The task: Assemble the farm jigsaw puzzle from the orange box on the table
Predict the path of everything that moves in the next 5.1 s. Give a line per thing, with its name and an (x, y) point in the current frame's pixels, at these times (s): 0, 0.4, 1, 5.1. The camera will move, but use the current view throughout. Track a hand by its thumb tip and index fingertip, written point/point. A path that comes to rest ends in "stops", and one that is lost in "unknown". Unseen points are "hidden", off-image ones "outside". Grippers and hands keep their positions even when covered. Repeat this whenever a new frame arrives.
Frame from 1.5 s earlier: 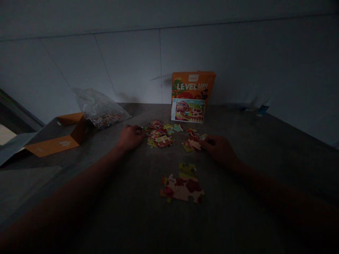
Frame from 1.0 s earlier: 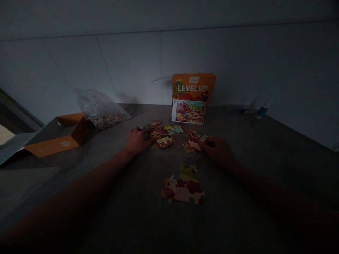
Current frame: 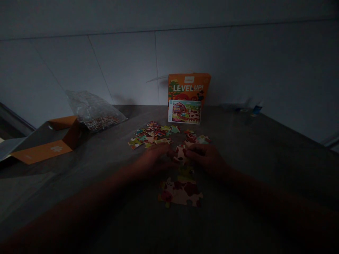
cow puzzle piece with orange-green edge: (181, 152) (196, 174) (209, 198) (210, 197)
left hand: (177, 166)/(174, 158) (179, 196)/(183, 190) (177, 197)/(182, 193) (166, 168)/(168, 170)
right hand: (185, 152)/(186, 159) (195, 169)/(201, 171) (208, 194)/(219, 195) unknown

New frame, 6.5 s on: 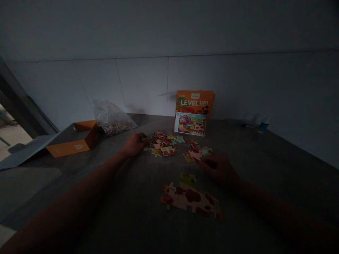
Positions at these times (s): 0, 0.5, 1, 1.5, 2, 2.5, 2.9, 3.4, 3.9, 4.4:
yellow-green puzzle piece: (147, 140) (182, 157) (198, 150) (196, 149) (196, 149) hidden hidden hidden hidden hidden
mint green puzzle piece: hidden (147, 147) (147, 146) (148, 145) (171, 149) (194, 153) stops
left hand: (151, 143)/(148, 143) (182, 159)/(177, 162) (152, 144)/(150, 140) (149, 149)/(143, 147) (168, 151)/(167, 144) (165, 151)/(166, 141) (170, 154)/(170, 149) (177, 154)/(179, 154) (182, 170)/(186, 151) (182, 168)/(183, 159)
right hand: (200, 161)/(205, 170) (191, 162)/(191, 163) (198, 153)/(202, 161) (200, 152)/(203, 160) (192, 159)/(190, 158) (200, 151)/(203, 162) (200, 154)/(206, 162) (189, 165)/(188, 164) (193, 158)/(198, 167) (193, 157)/(195, 164)

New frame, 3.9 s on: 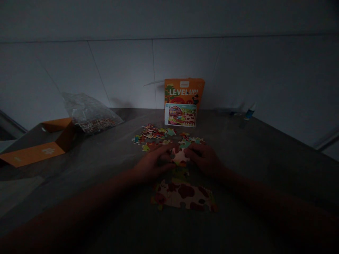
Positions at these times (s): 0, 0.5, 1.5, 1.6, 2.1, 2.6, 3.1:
pink cow puzzle piece with brown spots: (180, 156) (179, 153) (185, 143) (186, 143) (194, 208) (197, 212) (197, 212)
left hand: (174, 165)/(177, 145) (173, 163)/(174, 154) (178, 214)/(190, 192) (175, 214)/(193, 195) (167, 196)/(181, 183) (167, 196)/(184, 183) (169, 195)/(189, 196)
right hand: (185, 151)/(190, 160) (185, 150)/(187, 157) (189, 146)/(194, 152) (189, 147)/(194, 151) (198, 199)/(212, 202) (200, 207)/(217, 208) (202, 206)/(217, 207)

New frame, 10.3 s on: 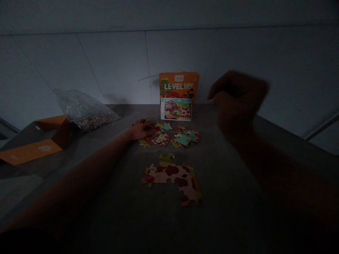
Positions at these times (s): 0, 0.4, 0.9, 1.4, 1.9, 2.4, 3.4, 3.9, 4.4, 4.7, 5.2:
bunch of mint and red puzzle pieces: hidden hidden hidden hidden (158, 126) (157, 127) (172, 130) (169, 137) (166, 139) (184, 132) (178, 132)
left hand: (155, 132)/(154, 124) (156, 130)/(150, 117) (158, 134)/(155, 120) (156, 129)/(145, 127) (156, 131)/(150, 121) (156, 131)/(151, 120) (168, 128)/(171, 127) (215, 179)/(216, 174) (223, 189)/(223, 184) (180, 141)/(181, 137) (168, 149)/(169, 130)
right hand: (201, 94)/(193, 102) (183, 148)/(180, 153) (181, 147)/(179, 152) (180, 147)/(178, 151) (169, 152)/(162, 135) (161, 161)/(157, 135) (172, 138)/(176, 132) (171, 139)/(172, 141) (169, 139)/(171, 143) (179, 132)/(180, 136) (177, 135)/(176, 139)

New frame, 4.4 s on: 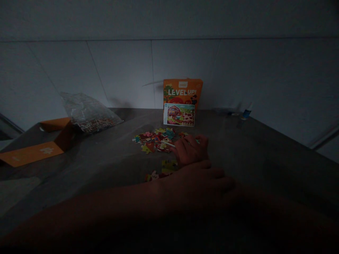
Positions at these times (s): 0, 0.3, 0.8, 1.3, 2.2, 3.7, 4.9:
bunch of mint and red puzzle pieces: (169, 144) (189, 137) (182, 137) (187, 138) (184, 138) (182, 146) (182, 146)
pink and green pig puzzle piece: hidden hidden (171, 145) (168, 141) (170, 142) (152, 131) hidden
left hand: (230, 202)/(230, 195) (185, 147)/(185, 144) (171, 155)/(172, 135) (170, 150)/(167, 135) (172, 153)/(170, 137) (156, 136)/(151, 124) (153, 139)/(151, 133)
right hand: (173, 144)/(175, 149) (183, 137)/(184, 141) (181, 140)/(180, 145) (190, 134)/(191, 143) (185, 135)/(188, 146) (186, 139)/(184, 135) (185, 143)/(181, 141)

